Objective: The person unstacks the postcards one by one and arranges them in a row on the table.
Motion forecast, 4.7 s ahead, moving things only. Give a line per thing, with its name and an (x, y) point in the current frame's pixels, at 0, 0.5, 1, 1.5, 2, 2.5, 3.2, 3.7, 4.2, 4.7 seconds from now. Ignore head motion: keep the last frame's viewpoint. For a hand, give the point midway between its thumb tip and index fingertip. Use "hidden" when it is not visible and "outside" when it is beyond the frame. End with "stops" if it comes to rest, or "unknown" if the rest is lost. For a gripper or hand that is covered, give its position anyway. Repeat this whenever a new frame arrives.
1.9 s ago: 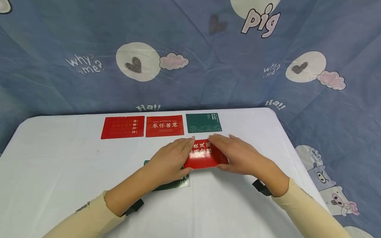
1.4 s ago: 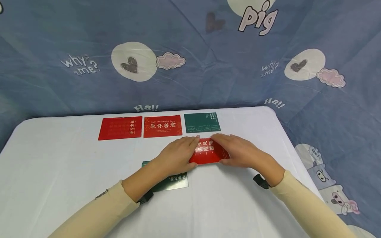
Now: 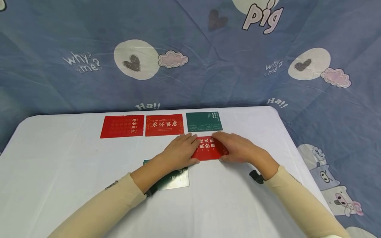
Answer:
left hand: (193, 152) (187, 149) (167, 163) (147, 177) (148, 174) (148, 175) (148, 176) (149, 174) (150, 173) (148, 180)
right hand: (210, 148) (205, 147) (188, 161) (177, 173) (176, 173) (174, 174) (174, 175) (175, 173) (174, 173) (174, 179)

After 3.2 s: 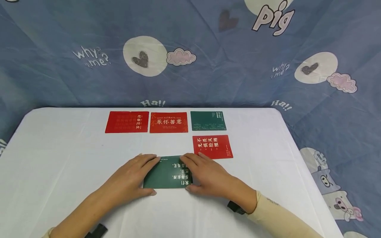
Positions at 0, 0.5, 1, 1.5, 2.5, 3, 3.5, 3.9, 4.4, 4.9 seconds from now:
dark green postcard with small white text (我们): (168, 172) (168, 170) (169, 170) (167, 177) (169, 153) (170, 147) (169, 148) (169, 146) stops
left hand: (153, 173) (153, 171) (155, 170) (153, 177) (155, 154) (155, 149) (155, 151) (153, 154) (148, 175) (146, 184)
right hand: (178, 172) (179, 171) (178, 171) (178, 177) (181, 154) (180, 150) (179, 151) (180, 152) (179, 177) (177, 182)

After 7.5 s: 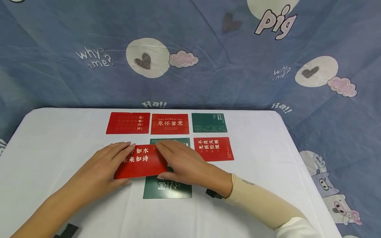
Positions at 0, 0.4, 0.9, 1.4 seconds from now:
red postcard with horizontal white text (当下如水 未来如诗): (141, 161) (129, 152) (123, 151) (124, 151)
left hand: (128, 164) (118, 156) (111, 153) (112, 154)
right hand: (152, 160) (141, 153) (132, 152) (132, 154)

